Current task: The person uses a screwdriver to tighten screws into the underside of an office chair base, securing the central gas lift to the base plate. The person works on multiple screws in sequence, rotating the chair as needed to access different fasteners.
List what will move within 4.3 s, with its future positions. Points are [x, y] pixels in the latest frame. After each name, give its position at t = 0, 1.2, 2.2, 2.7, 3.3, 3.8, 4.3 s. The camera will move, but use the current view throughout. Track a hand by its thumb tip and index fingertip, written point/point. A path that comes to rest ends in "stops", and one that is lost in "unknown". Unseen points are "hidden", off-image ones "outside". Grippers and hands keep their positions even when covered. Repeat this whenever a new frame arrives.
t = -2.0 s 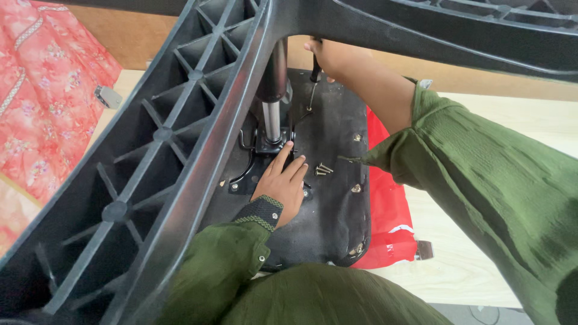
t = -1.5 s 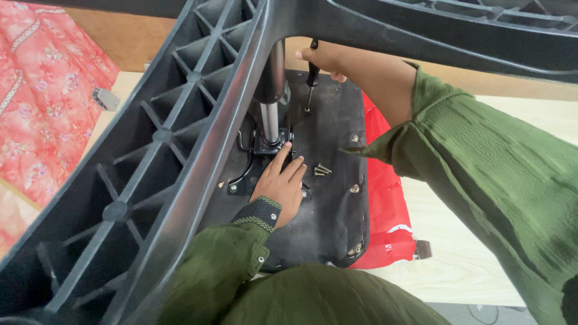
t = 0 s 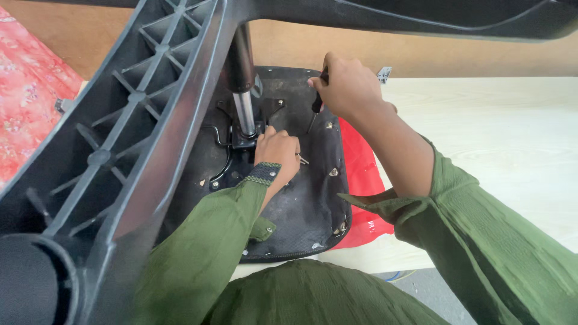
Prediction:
black-handled screwdriver: [318, 102] hidden [260, 117] [248, 120] [242, 129] [221, 137] [224, 142]
silver screw: hidden hidden [185, 134] [168, 135] [187, 114] [210, 105] [217, 108]
left hand: [296, 157]/[295, 153] [209, 171]/[208, 164] [186, 137]/[189, 125] [175, 137]/[176, 127] [191, 114]/[192, 109] [210, 103]/[211, 102] [217, 107]/[222, 104]
right hand: [311, 82]/[329, 77] [287, 118]/[295, 102] [245, 94]/[262, 75] [211, 88]/[231, 69] [207, 79]/[236, 64] [194, 82]/[220, 75] [192, 94]/[213, 79]

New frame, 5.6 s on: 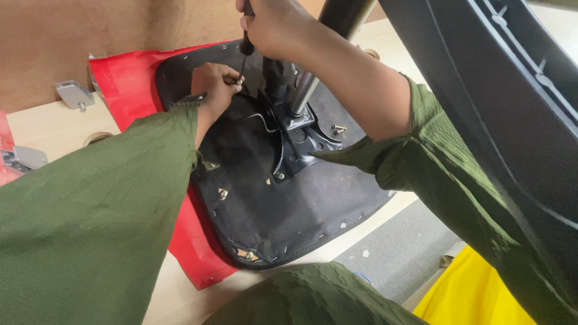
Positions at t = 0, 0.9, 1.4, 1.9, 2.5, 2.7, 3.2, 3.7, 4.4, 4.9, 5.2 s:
black-handled screwdriver: [247, 43] [248, 46] [247, 45] [246, 48] [245, 52] [247, 52] [246, 54] [244, 50] [245, 55] [239, 57] [242, 52]
right hand: [246, 22]/[247, 9] [257, 16]/[265, 37] [242, 15]/[264, 28] unknown

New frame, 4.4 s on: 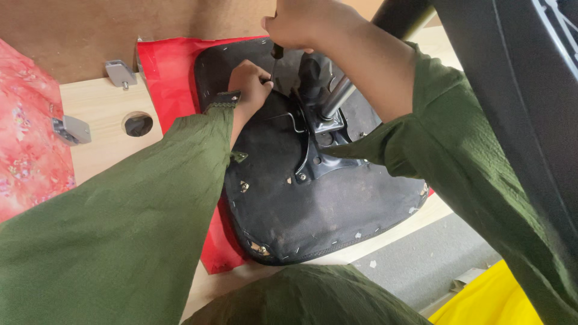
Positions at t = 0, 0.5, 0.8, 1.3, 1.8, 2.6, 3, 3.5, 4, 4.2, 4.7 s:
left hand: [269, 83]/[268, 78] [269, 83]/[268, 79] [268, 83]/[267, 80] [259, 82]/[266, 78] stops
right hand: [273, 27]/[299, 41] [260, 24]/[271, 29] [265, 16]/[285, 22] [285, 38]/[269, 30] [280, 33]/[296, 38] [274, 26]/[290, 34] [274, 21]/[290, 30] [274, 18]/[289, 22] [276, 25]/[301, 32] [265, 17]/[271, 15] [270, 20]/[281, 9]

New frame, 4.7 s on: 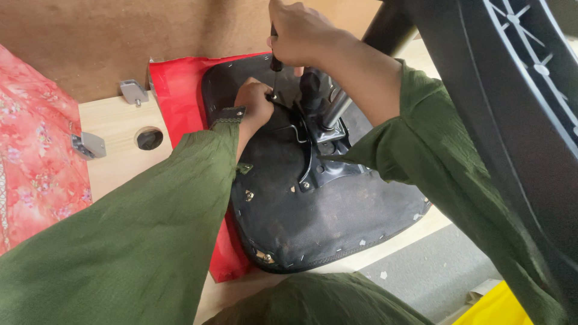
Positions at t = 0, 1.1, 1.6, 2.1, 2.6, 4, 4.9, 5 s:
black-handled screwdriver: [275, 61] [361, 144] [399, 124] [435, 105] [382, 45] [344, 36] [349, 41] [351, 41]
silver screw: [274, 97] [262, 84] stops
silver screw: hidden hidden hidden [418, 88] [418, 88] [362, 77] stops
left hand: [265, 99]/[272, 92] [298, 209]/[301, 197] [303, 212]/[299, 203] [358, 174]/[356, 159] [358, 136]/[360, 124] [359, 151]/[360, 131] [356, 153]/[353, 134] [357, 152]/[354, 133]
right hand: [271, 39]/[282, 29] [362, 124]/[367, 118] [411, 121]/[412, 110] [445, 90]/[443, 82] [396, 26]/[391, 18] [343, 12]/[341, 16] [350, 6]/[345, 7] [347, 6]/[346, 4]

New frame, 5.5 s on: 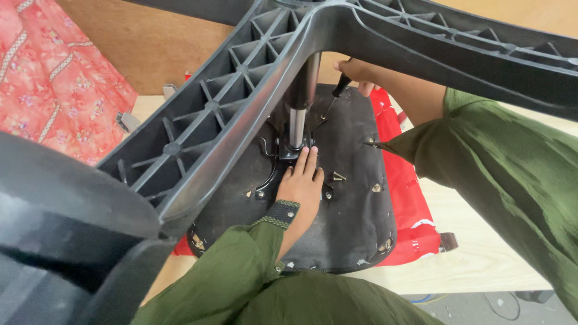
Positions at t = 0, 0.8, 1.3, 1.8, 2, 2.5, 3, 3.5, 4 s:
black-handled screwdriver: [340, 87] [332, 87] [327, 86] [373, 89] [380, 121] [364, 157] [366, 165] stops
left hand: [315, 187]/[317, 168] [314, 186]/[318, 169] [315, 185]/[318, 169] [313, 185]/[319, 169] [312, 185]/[318, 169] [312, 197]/[320, 169] [310, 217]/[297, 178] [313, 223]/[290, 192] [235, 295]/[243, 297]
right hand: [337, 62]/[350, 71] [331, 63]/[340, 67] [316, 64]/[328, 59] [387, 77]/[395, 85] [396, 121]/[399, 128] [362, 180]/[381, 161] [353, 185]/[366, 166] [343, 214]/[352, 184] [528, 268]/[452, 228]

